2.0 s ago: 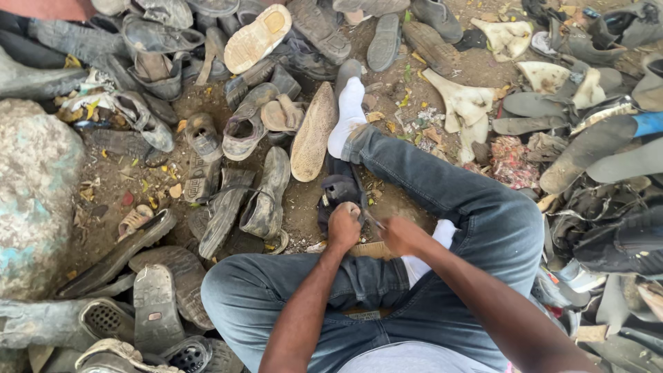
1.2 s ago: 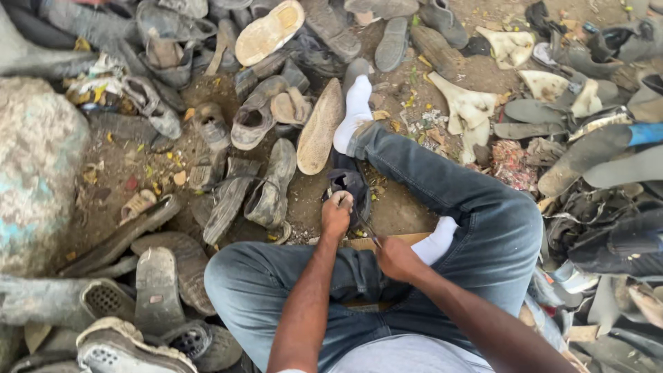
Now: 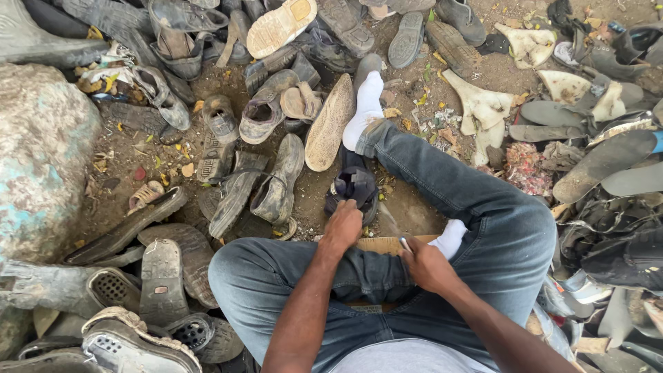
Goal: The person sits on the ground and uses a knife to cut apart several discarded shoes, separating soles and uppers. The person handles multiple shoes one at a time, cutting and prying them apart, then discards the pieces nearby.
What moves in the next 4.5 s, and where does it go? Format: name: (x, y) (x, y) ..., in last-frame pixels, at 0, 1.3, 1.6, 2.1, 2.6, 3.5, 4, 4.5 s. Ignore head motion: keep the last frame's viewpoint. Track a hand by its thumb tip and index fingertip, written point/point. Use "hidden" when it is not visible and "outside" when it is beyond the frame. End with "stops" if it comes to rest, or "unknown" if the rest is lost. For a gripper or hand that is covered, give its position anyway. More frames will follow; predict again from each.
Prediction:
knife with blue handle: (402, 241) (369, 230) (376, 237) (363, 232) (371, 184) (348, 166) (477, 160) (380, 215)
dark shoe with black sole: (354, 189) (361, 187) (368, 185) (365, 184) stops
navy and white shoe lining piece: hidden hidden hidden hidden hidden hidden (538, 120) (585, 90)
left hand: (353, 225)/(356, 221) (362, 217)/(364, 215) (374, 216)/(374, 216) (360, 208)/(361, 207) (341, 219)/(335, 216) (347, 198)/(336, 189) (359, 204)/(347, 188) (349, 194)/(344, 184)
right hand: (403, 253)/(405, 246) (366, 242)/(365, 246) (370, 250)/(370, 253) (357, 239)/(356, 234) (373, 196)/(375, 178) (353, 188)/(357, 163) (463, 140)/(464, 139) (379, 214)/(380, 215)

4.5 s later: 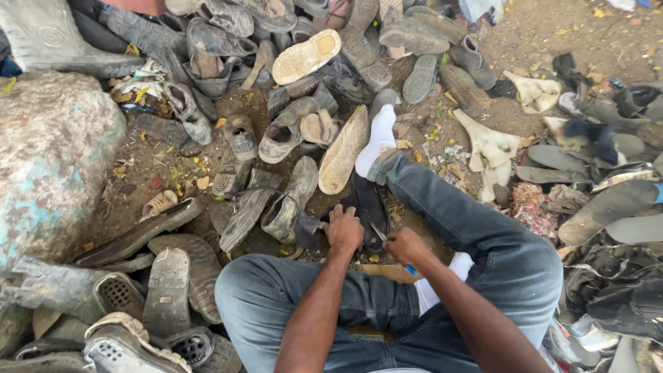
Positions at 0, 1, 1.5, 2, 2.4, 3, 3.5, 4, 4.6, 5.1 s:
knife with blue handle: (387, 242) (493, 198) (391, 202) (370, 203) (361, 198) (362, 206) (373, 221) (384, 221) (374, 235) (388, 248)
dark purple shoe upper: (315, 229) (308, 227) (334, 222) (326, 223) (326, 223) (331, 228) (341, 234) (348, 236) (343, 255) (354, 261)
left hand: (358, 219)/(353, 209) (356, 203)/(341, 195) (356, 215)/(338, 198) (355, 205)/(347, 202) (360, 212)/(343, 211) (356, 217)/(344, 218) (351, 224)/(340, 229) (344, 230)/(333, 237) (370, 252)/(359, 255) (384, 284)/(380, 279)
right hand: (386, 242)/(387, 242) (487, 212)/(479, 196) (409, 217)/(402, 205) (375, 204)/(380, 210) (367, 208)/(360, 189) (371, 217)/(367, 205) (384, 239)/(373, 214) (397, 236)/(391, 226) (402, 253)/(388, 233) (417, 261)/(398, 239)

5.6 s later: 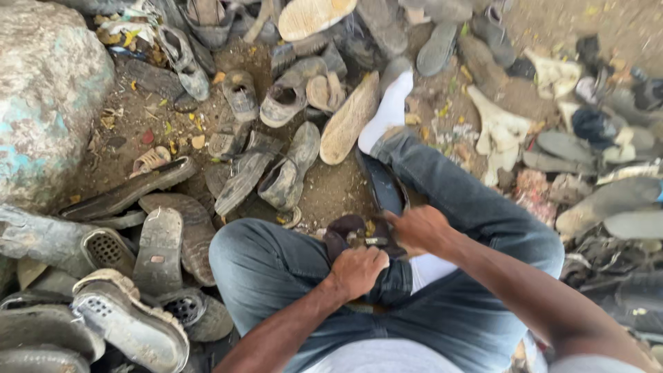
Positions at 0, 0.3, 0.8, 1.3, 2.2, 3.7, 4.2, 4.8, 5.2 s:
knife with blue handle: (381, 217) (390, 212) (401, 181) (420, 180) (450, 178) (410, 196) (399, 205) (349, 184) (363, 204)
dark shoe with black sole: (382, 186) (393, 171) (392, 167) (390, 164) hidden hidden hidden hidden hidden
dark purple shoe upper: (357, 235) (371, 266) (368, 172) hidden hidden hidden hidden hidden hidden
dark striped sneaker with tan sole: (349, 118) (349, 118) (349, 118) (349, 118) (349, 118) (352, 163) (348, 166) (354, 168) (352, 169)
left hand: (386, 269)/(381, 265) (398, 304)/(391, 300) (359, 167)/(354, 162) (409, 165)/(404, 174) (323, 168)/(313, 155) (349, 177)/(347, 172) (334, 188)/(325, 182) (343, 198)/(342, 197) (345, 198)/(342, 193)
right hand: (403, 230)/(386, 214) (428, 233)/(414, 211) (384, 210)/(392, 197) (629, 239)/(636, 238) (433, 205)/(435, 194) (412, 223)/(417, 206) (410, 227)/(411, 223) (362, 204)/(362, 191) (380, 240)/(379, 212)

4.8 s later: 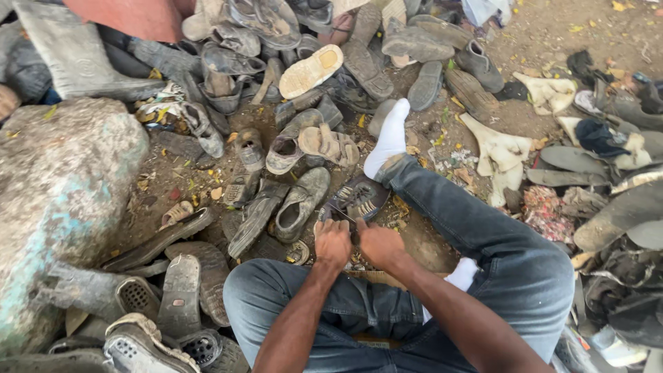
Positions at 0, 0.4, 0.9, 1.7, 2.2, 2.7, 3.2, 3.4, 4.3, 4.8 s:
knife with blue handle: (350, 219) (365, 236) (363, 237) (380, 228) (366, 224) (366, 235) (361, 236) (353, 232) (360, 276) (350, 257)
left hand: (347, 232)/(345, 231) (350, 232)/(346, 227) (347, 230)/(344, 225) (343, 233)/(346, 228) (351, 231)/(351, 227) (351, 234)/(352, 227) (347, 228)/(343, 221) (345, 228)/(343, 221) (335, 222)/(336, 214) (335, 223)/(333, 216)
right hand: (364, 237)/(364, 224) (385, 270)/(382, 243) (379, 265)/(376, 242) (396, 255)/(395, 242) (379, 243)/(380, 229) (389, 255)/(382, 243) (362, 240)/(361, 232) (354, 237)/(354, 232) (370, 286)/(370, 287) (351, 273)/(349, 270)

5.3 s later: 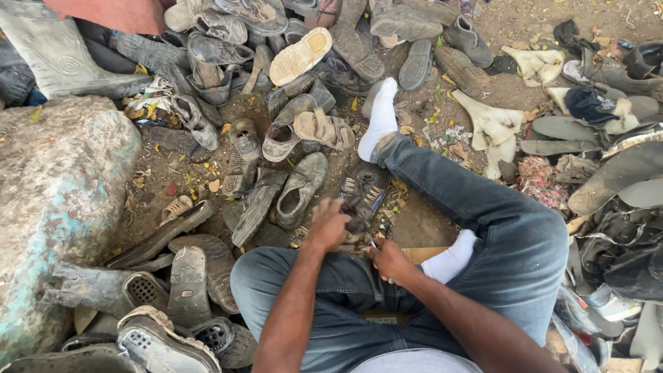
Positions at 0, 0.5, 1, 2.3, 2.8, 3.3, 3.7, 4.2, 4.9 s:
knife with blue handle: (371, 242) (390, 216) (391, 220) (391, 226) (383, 225) (384, 227) (390, 234) (391, 215) (380, 217)
dark striped sneaker with tan sole: (360, 199) (368, 176) (370, 177) (382, 184) (387, 185) (390, 187) (390, 187) (356, 200) (346, 198)
left hand: (347, 234)/(350, 225) (379, 201)/(373, 192) (380, 205)/(375, 198) (394, 191)/(392, 190) (391, 174)/(390, 174) (395, 194)/(407, 176) (377, 202)/(376, 200) (376, 190)/(370, 188) (361, 178)/(359, 177)
right hand: (368, 250)/(369, 243) (381, 212)/(384, 212) (391, 226)/(394, 230) (384, 243)/(385, 240) (381, 231)/(375, 232) (378, 223)/(375, 225) (384, 236)/(384, 241) (386, 215)/(388, 220) (378, 217)/(380, 215)

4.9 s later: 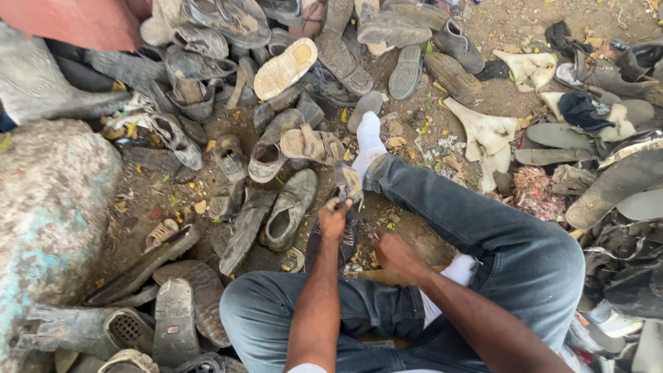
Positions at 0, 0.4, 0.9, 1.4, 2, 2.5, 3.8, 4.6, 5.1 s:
knife with blue handle: (373, 236) (371, 244) (369, 253) (370, 255) (372, 234) (365, 235) (371, 266) (377, 222) (371, 190)
dark striped sneaker with tan sole: (338, 218) (335, 220) (333, 221) (332, 226) (338, 218) (338, 222) (334, 216) (346, 202) (348, 198)
left hand: (352, 196)/(351, 194) (349, 194)/(345, 193) (339, 195)/(336, 191) (351, 196)/(341, 194) (352, 198)/(339, 198) (343, 197)/(336, 205) (363, 228)/(338, 222) (356, 201)/(349, 212) (352, 206)/(348, 211)
right hand: (372, 237)/(373, 233) (365, 253)/(371, 247) (364, 269)/(370, 256) (371, 259)/(371, 259) (367, 236)/(370, 234) (365, 242)/(370, 243) (369, 270)/(371, 265) (385, 244)/(393, 237) (370, 197)/(372, 193)

